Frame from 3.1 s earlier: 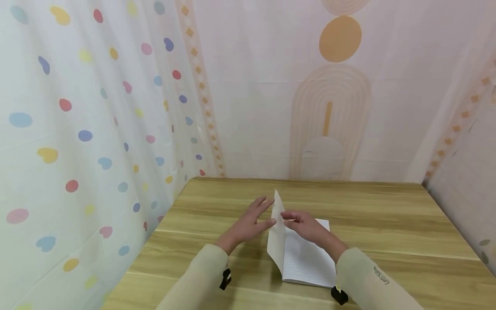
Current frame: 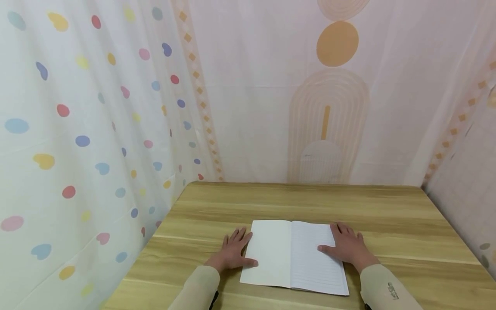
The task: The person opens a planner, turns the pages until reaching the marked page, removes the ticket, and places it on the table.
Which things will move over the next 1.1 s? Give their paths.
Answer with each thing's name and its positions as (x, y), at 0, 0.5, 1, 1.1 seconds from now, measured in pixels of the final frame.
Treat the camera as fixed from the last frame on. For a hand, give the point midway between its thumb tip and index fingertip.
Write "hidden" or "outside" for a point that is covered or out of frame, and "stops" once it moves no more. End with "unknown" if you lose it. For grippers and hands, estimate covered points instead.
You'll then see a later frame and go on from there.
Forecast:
right hand: (313, 234) (310, 236) (311, 220) (311, 218)

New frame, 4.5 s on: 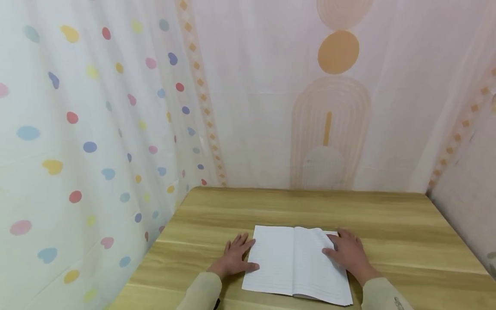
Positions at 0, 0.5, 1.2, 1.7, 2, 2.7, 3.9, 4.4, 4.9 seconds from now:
right hand: (313, 241) (312, 232) (302, 220) (279, 225) (264, 259) (290, 249) (315, 239) stops

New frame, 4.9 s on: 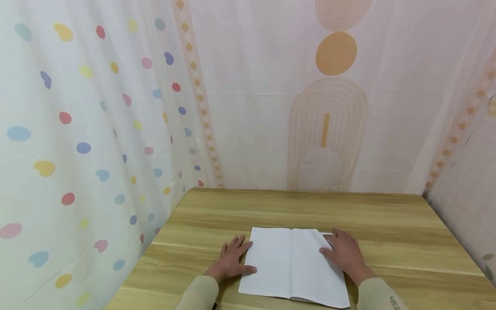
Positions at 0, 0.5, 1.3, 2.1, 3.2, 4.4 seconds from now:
right hand: (310, 241) (303, 226) (262, 244) (271, 260) (314, 244) (306, 230)

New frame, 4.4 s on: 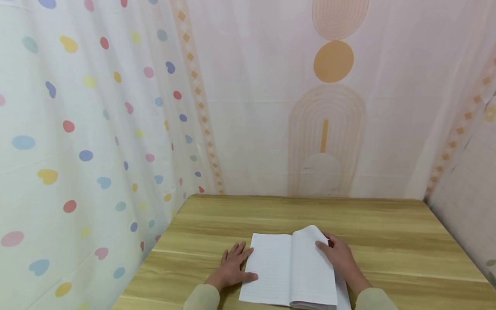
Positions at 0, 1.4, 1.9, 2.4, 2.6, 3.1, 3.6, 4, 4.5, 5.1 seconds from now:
pink paper ticket: hidden (308, 263) (308, 263) (310, 274) (310, 274) (311, 272) (327, 262) (364, 260) (371, 262) (372, 263)
right hand: (307, 236) (268, 264) (291, 250) (299, 252) (300, 253) (298, 254) (317, 239) (355, 237) (364, 236) (332, 238)

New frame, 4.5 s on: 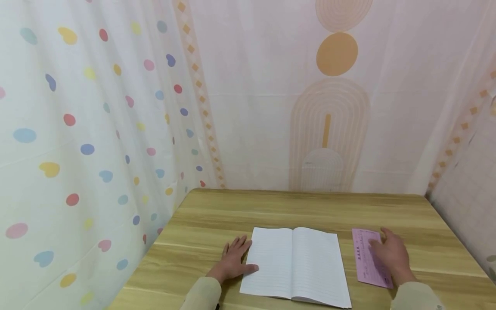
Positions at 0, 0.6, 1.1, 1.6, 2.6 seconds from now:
left hand: (244, 251) (243, 251) (243, 244) (241, 244) (253, 225)
right hand: (365, 232) (333, 234) (310, 250) (311, 258) (311, 258)

